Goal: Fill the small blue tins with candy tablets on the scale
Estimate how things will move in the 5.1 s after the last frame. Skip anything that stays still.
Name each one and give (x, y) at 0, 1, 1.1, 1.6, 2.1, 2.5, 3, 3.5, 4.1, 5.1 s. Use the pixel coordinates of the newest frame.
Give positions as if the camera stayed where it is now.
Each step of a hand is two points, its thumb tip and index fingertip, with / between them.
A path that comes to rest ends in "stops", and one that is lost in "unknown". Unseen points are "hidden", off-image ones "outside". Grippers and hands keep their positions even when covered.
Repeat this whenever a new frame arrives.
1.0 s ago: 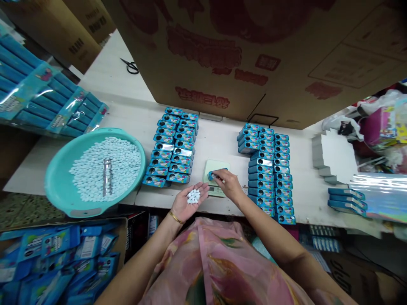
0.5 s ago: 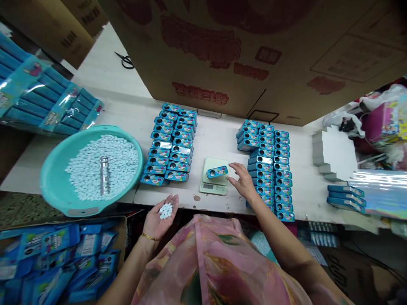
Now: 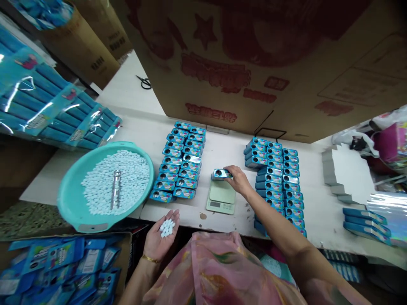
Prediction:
small blue candy tin: (222, 174) (213, 138) stops
small blue candy tin: (256, 161) (256, 161) (256, 161) (255, 160) (237, 182) (227, 194) stops
handful of white candy tablets: (167, 227) (193, 185) (190, 184) (169, 218) (191, 220) (195, 226) (192, 233) (202, 217) (200, 223) (205, 212)
left hand: (166, 219)/(170, 210) (191, 177)/(196, 170) (189, 177)/(195, 171) (168, 208)/(173, 199) (191, 211)/(197, 203) (196, 216)/(202, 210) (196, 219)/(204, 212) (204, 208)/(210, 204) (201, 214)/(207, 208) (207, 203)/(214, 198)
right hand: (225, 178)/(223, 170) (203, 176)/(198, 173) (209, 154)/(205, 152) (247, 154)/(245, 152) (241, 184)/(239, 186) (205, 221)/(203, 214) (199, 229)/(196, 226) (225, 198)/(220, 196) (224, 204)/(218, 199) (224, 200)/(218, 197)

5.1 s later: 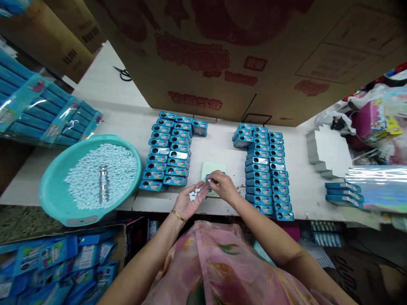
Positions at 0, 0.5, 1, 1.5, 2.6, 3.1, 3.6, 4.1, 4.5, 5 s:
small blue candy tin: (215, 177) (215, 177) (215, 177) (215, 177) (215, 177) (215, 178) (213, 169) (198, 135) stops
small blue candy tin: (243, 140) (243, 140) (243, 140) (243, 140) (243, 140) (243, 140) (243, 140) (242, 139) (235, 151) (216, 176)
handful of white candy tablets: (194, 195) (182, 205) (181, 211) (181, 210) (188, 209) (171, 214) (164, 215) (160, 219) (174, 211) (186, 210)
left hand: (196, 187)/(202, 182) (183, 199)/(188, 190) (181, 203)/(187, 195) (181, 202)/(186, 194) (189, 199)/(195, 195) (170, 206)/(176, 197) (164, 206)/(168, 197) (159, 210)/(164, 201) (176, 202)/(181, 195) (188, 196)/(195, 191)
right hand: (211, 182)/(205, 180) (225, 175)/(220, 172) (225, 180)/(221, 177) (218, 181)/(214, 178) (221, 177)/(217, 173) (221, 183)/(219, 168) (217, 173)/(214, 165) (230, 139)/(228, 133) (235, 151)/(234, 152) (191, 210)/(186, 203)

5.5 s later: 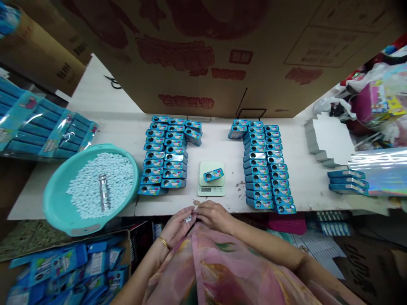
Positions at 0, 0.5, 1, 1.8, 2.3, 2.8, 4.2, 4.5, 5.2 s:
handful of white candy tablets: hidden hidden hidden hidden (95, 194) (113, 194) (192, 198) (187, 208) (184, 212)
left hand: (192, 211)/(193, 208) (208, 177)/(214, 178) (208, 177)/(213, 174) (135, 180)/(131, 179) (88, 191)/(95, 190) (110, 184)/(111, 190) (191, 189)/(193, 188) (191, 197)/(194, 197) (187, 200)/(191, 202)
right hand: (199, 216)/(194, 213) (225, 216)/(220, 214) (229, 213)/(224, 211) (229, 213)/(225, 213) (229, 216)/(225, 214) (212, 208)/(207, 207) (199, 194)/(195, 184) (193, 193)/(187, 196) (214, 189)/(207, 186)

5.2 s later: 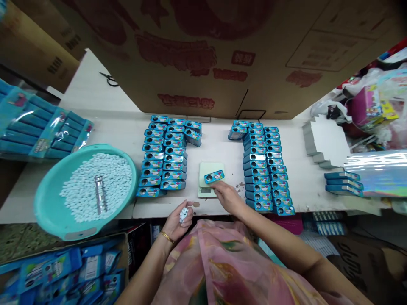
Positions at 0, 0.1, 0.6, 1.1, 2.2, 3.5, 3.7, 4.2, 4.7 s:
small blue candy tin: (214, 176) (214, 176) (214, 176) (214, 176) (212, 177) (192, 141) stops
small blue candy tin: (238, 132) (238, 132) (238, 132) (238, 132) (238, 132) (211, 172) (214, 175) stops
handful of white candy tablets: (184, 214) (184, 214) (173, 216) (190, 217) (171, 214) (178, 212) (183, 210) (182, 221) (196, 192)
left hand: (187, 203)/(191, 204) (188, 202)/(191, 204) (175, 207)/(177, 206) (192, 207)/(196, 205) (171, 206)/(174, 201) (180, 203)/(183, 199) (183, 200)/(187, 196) (184, 209)/(189, 204) (196, 185)/(198, 181)
right hand: (215, 192)/(207, 188) (215, 183)/(206, 179) (236, 176)/(231, 173) (193, 223)/(192, 219) (218, 181)/(213, 171) (216, 173)/(214, 174) (202, 190)/(199, 187) (189, 218)/(185, 217) (206, 184)/(199, 184)

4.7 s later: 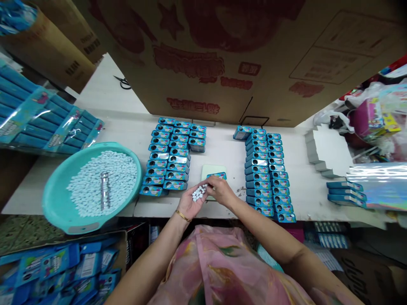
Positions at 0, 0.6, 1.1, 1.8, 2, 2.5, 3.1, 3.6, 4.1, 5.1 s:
handful of white candy tablets: (198, 193) (190, 215) (190, 210) (186, 204) (191, 215) (189, 222) (195, 201) (175, 217) (175, 220) (170, 218)
left hand: (199, 186)/(201, 182) (193, 202)/(200, 196) (193, 200)/(196, 195) (188, 197)/(193, 190) (193, 204)/(199, 199) (194, 208)/(202, 203) (196, 192)/(202, 189) (177, 208)/(181, 201) (176, 211)/(181, 203) (171, 209)/(175, 201)
right hand: (208, 186)/(202, 185) (196, 215)/(190, 208) (197, 208)/(193, 205) (221, 190)/(216, 188) (201, 215)/(197, 209) (194, 221)/(192, 219) (210, 186)/(206, 185) (230, 183)/(224, 181) (218, 190)/(209, 186) (218, 178)/(214, 169)

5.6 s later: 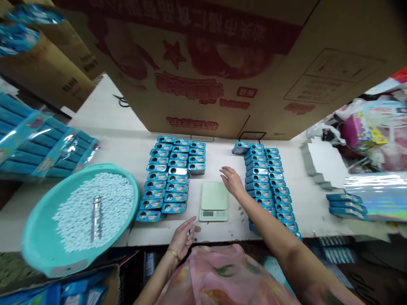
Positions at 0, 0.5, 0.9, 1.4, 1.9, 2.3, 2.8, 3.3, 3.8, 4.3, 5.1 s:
small blue candy tin: (241, 147) (241, 148) (236, 172) (234, 197) (234, 197) (234, 197) (234, 197) (234, 197) (234, 197) (228, 201) (225, 209)
handful of white candy tablets: (189, 232) (199, 233) (207, 234) (209, 239) (207, 248) (221, 224) (211, 231) (197, 237) (198, 236) (202, 227) (210, 215)
right hand: (222, 174)/(218, 170) (243, 150)/(241, 142) (241, 175)/(238, 166) (212, 241)/(207, 232) (210, 249)/(203, 241) (229, 221)/(221, 217) (242, 202)/(235, 199) (257, 199)/(251, 197) (242, 203)/(238, 189) (236, 207)/(231, 197) (233, 215)/(225, 206)

